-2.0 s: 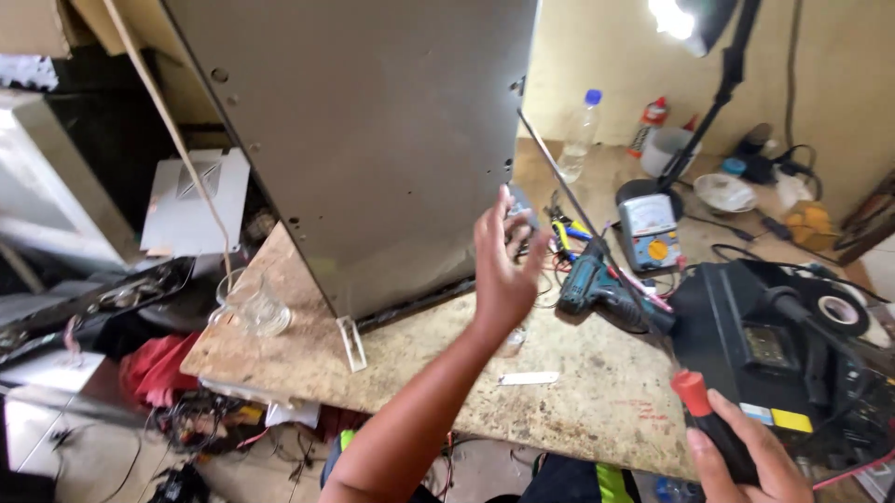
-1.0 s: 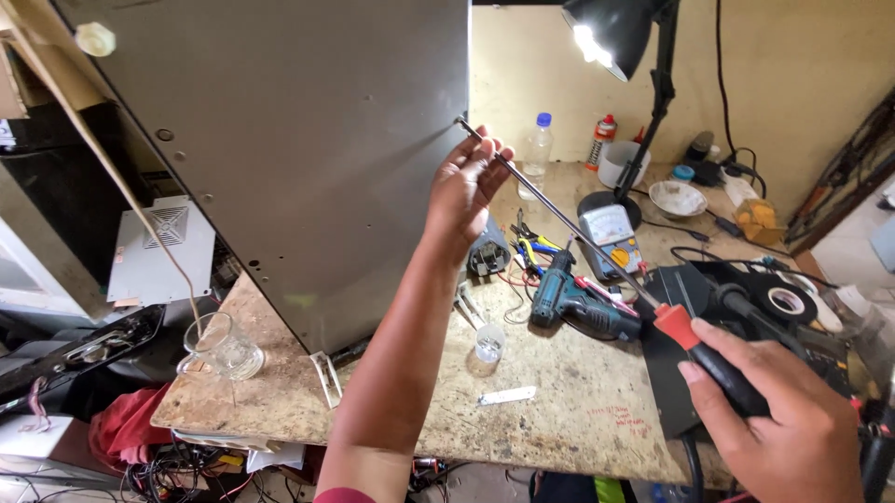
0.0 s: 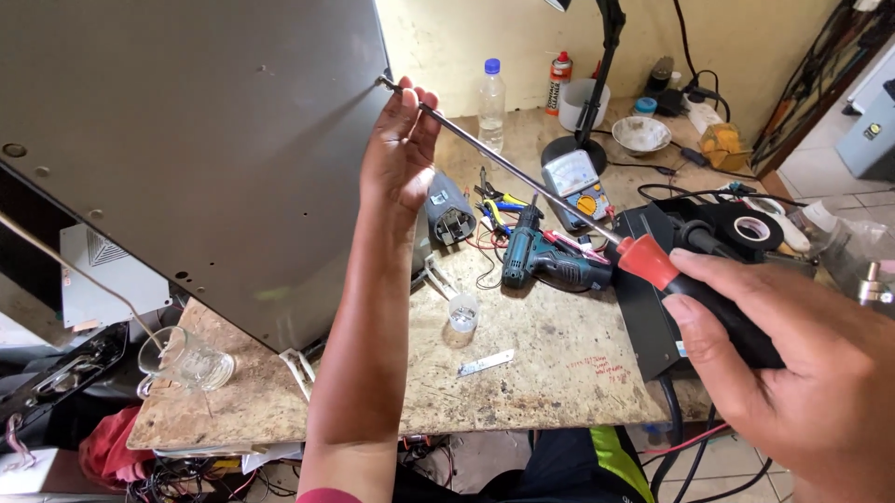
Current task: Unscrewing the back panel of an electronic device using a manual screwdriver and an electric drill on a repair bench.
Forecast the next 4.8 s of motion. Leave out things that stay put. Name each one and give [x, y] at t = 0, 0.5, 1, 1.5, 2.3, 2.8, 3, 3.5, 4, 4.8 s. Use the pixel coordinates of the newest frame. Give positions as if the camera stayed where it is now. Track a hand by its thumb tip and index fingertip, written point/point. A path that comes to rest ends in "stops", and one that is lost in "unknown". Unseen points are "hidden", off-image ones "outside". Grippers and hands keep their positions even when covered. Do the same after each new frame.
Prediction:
long screwdriver with red and black handle: [642, 258] [645, 255] [633, 240] [637, 232] [536, 173] [530, 152] [566, 153] [553, 170] [551, 186] [578, 160]
left hand: [412, 96]/[409, 86] [415, 96]/[439, 99] [436, 109]/[446, 112] [444, 104]/[451, 107] [489, 135]/[504, 135] [484, 115]/[502, 125] [513, 114]/[530, 138] [501, 131]/[494, 130] [490, 142]/[489, 138] [509, 116]/[516, 120]
right hand: [685, 294]/[685, 255] [670, 316]/[636, 276] [683, 284]/[642, 244] [668, 307]/[638, 211] [683, 255]/[651, 257] [706, 227]/[684, 238] [671, 222]/[706, 266] [667, 260]/[666, 270] [643, 295]/[623, 255] [690, 256]/[686, 238]

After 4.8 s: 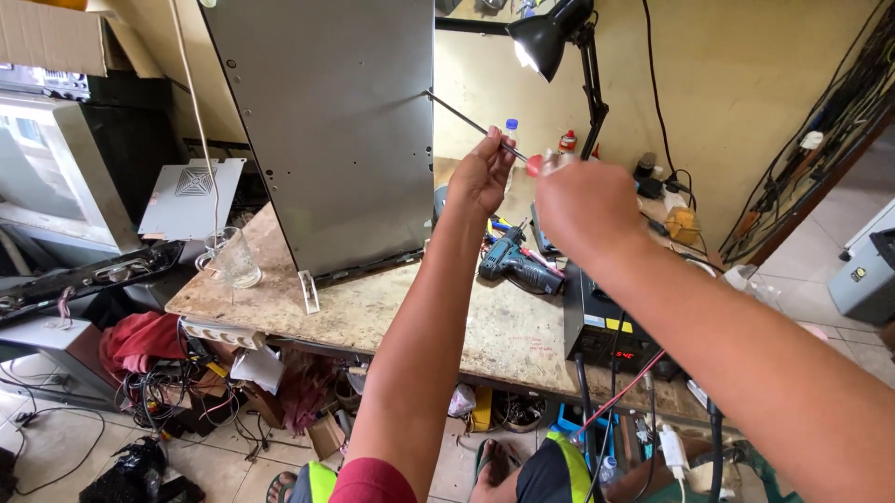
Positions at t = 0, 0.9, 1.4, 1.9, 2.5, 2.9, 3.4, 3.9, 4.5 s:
long screwdriver with red and black handle: [534, 165] [535, 167] [529, 245] [492, 284] [466, 257] [470, 264] stops
teal and black cordless drill: [512, 263] [512, 263] [512, 263] [512, 263] [512, 263] [504, 260] [505, 257] [533, 190] [490, 166]
left hand: [495, 126]/[501, 133] [489, 133]/[501, 127] [495, 182]/[499, 183] [417, 309]/[410, 298] [418, 304]/[408, 296] [422, 307]/[415, 302] [421, 309]/[417, 304] [413, 244]/[411, 238] [437, 110]/[433, 103]
right hand: [555, 188]/[560, 186] [542, 191]/[538, 174] [527, 284]/[529, 244] [486, 295]/[488, 279] [451, 272]/[465, 250] [500, 278]/[513, 251] [513, 270]/[521, 248] [510, 191]/[529, 184] [468, 165]/[476, 170]

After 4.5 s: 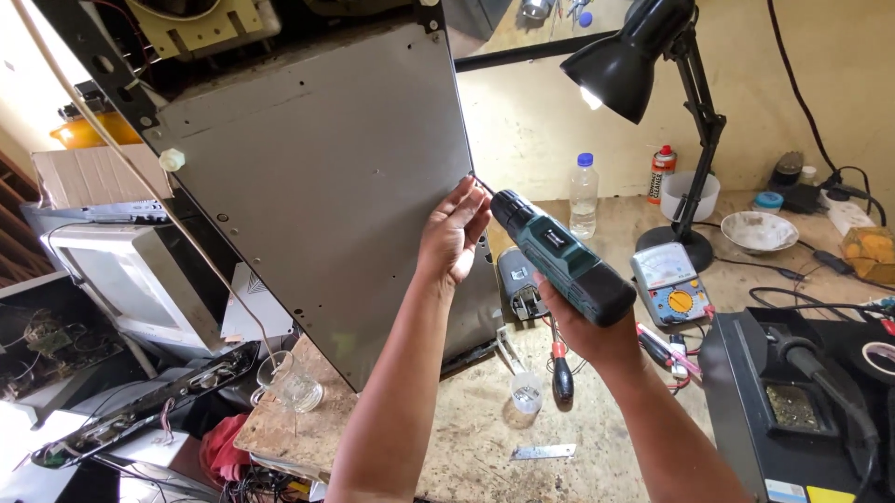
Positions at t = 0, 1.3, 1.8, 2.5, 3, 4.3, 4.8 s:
teal and black cordless drill: [564, 263] [543, 255] [541, 260] [550, 245] [542, 103] [531, 75] [551, 163]
left hand: [479, 194]/[473, 182] [466, 193]/[457, 175] [467, 189]/[462, 177] [469, 179]/[460, 176] [443, 98]/[437, 96] [436, 71]/[424, 58] [498, 286]/[528, 284]
right hand: [531, 278]/[544, 278] [509, 270]/[529, 274] [509, 274]/[530, 278] [503, 262]/[523, 259] [504, 137]/[517, 122] [490, 114]/[498, 116] [503, 123]/[523, 151]

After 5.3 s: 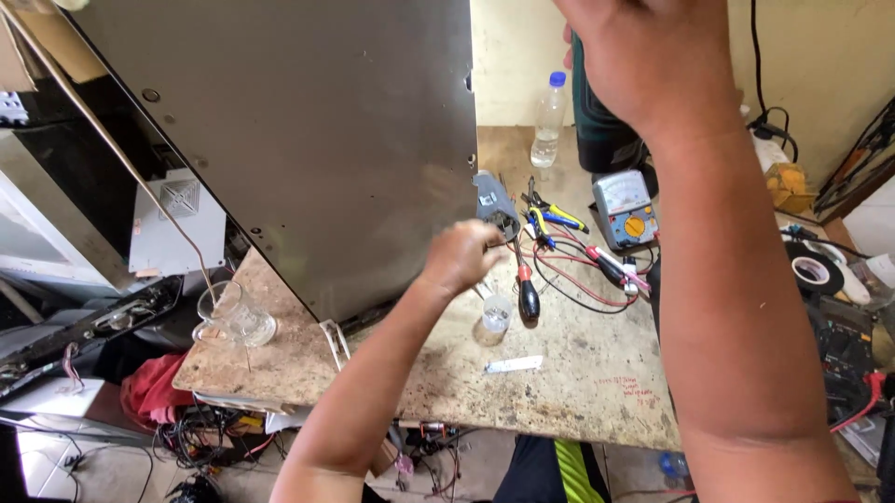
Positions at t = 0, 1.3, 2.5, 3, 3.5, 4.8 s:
teal and black cordless drill: [594, 91] outside outside [688, 140] [655, 177] [472, 170]
left hand: [511, 256]/[503, 245] outside outside outside [502, 293]/[503, 276] [310, 137]/[306, 132]
right hand: outside/[589, 46] outside outside [633, 157]/[626, 181] [613, 191]/[608, 194] [406, 205]/[438, 188]

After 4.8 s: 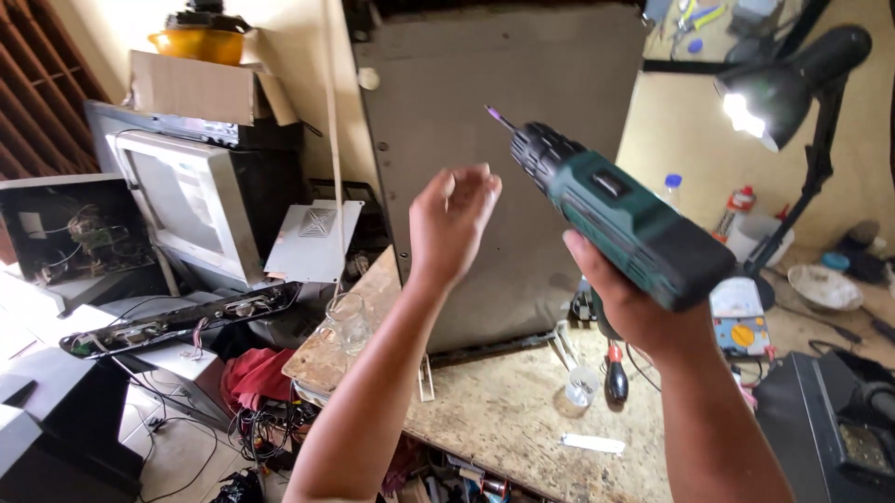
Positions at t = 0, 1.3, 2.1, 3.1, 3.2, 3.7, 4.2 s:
teal and black cordless drill: [622, 224] [459, 97] [434, 78] [485, 79] [480, 83] [485, 104] [486, 90]
left hand: [491, 182]/[486, 179] [362, 82]/[346, 67] [376, 70]/[356, 73] [510, 66]/[488, 21] [498, 56]/[486, 30] [500, 41]/[509, 26] [460, 143]/[454, 120]
right hand: [561, 241]/[588, 234] [421, 139]/[453, 106] [401, 129]/[436, 84] [465, 124]/[491, 146] [459, 132]/[485, 144] [461, 149]/[464, 128] [457, 138]/[482, 144]

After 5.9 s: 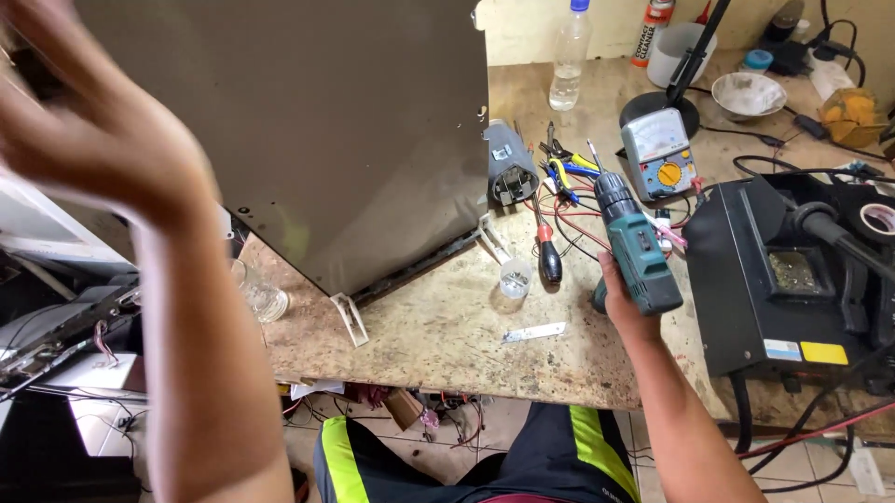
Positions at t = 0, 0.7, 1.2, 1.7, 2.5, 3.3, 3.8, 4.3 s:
teal and black cordless drill: [633, 249] [635, 246] [642, 242] [491, 231] [237, 238] [221, 234] [322, 225] [273, 237]
left hand: [88, 20]/[68, 21] [520, 280]/[520, 265] [337, 260]/[326, 250] [174, 119]/[66, 97] [145, 66]/[62, 44] [262, 167]/[152, 137] [201, 156]/[135, 147] [170, 108]/[122, 103]
right hand: [595, 258]/[616, 249] [598, 257]/[619, 244] [610, 254]/[623, 244] [551, 229]/[469, 234] [222, 267]/[221, 228] [206, 268]/[219, 228] [285, 266]/[327, 255] [241, 279]/[265, 246]

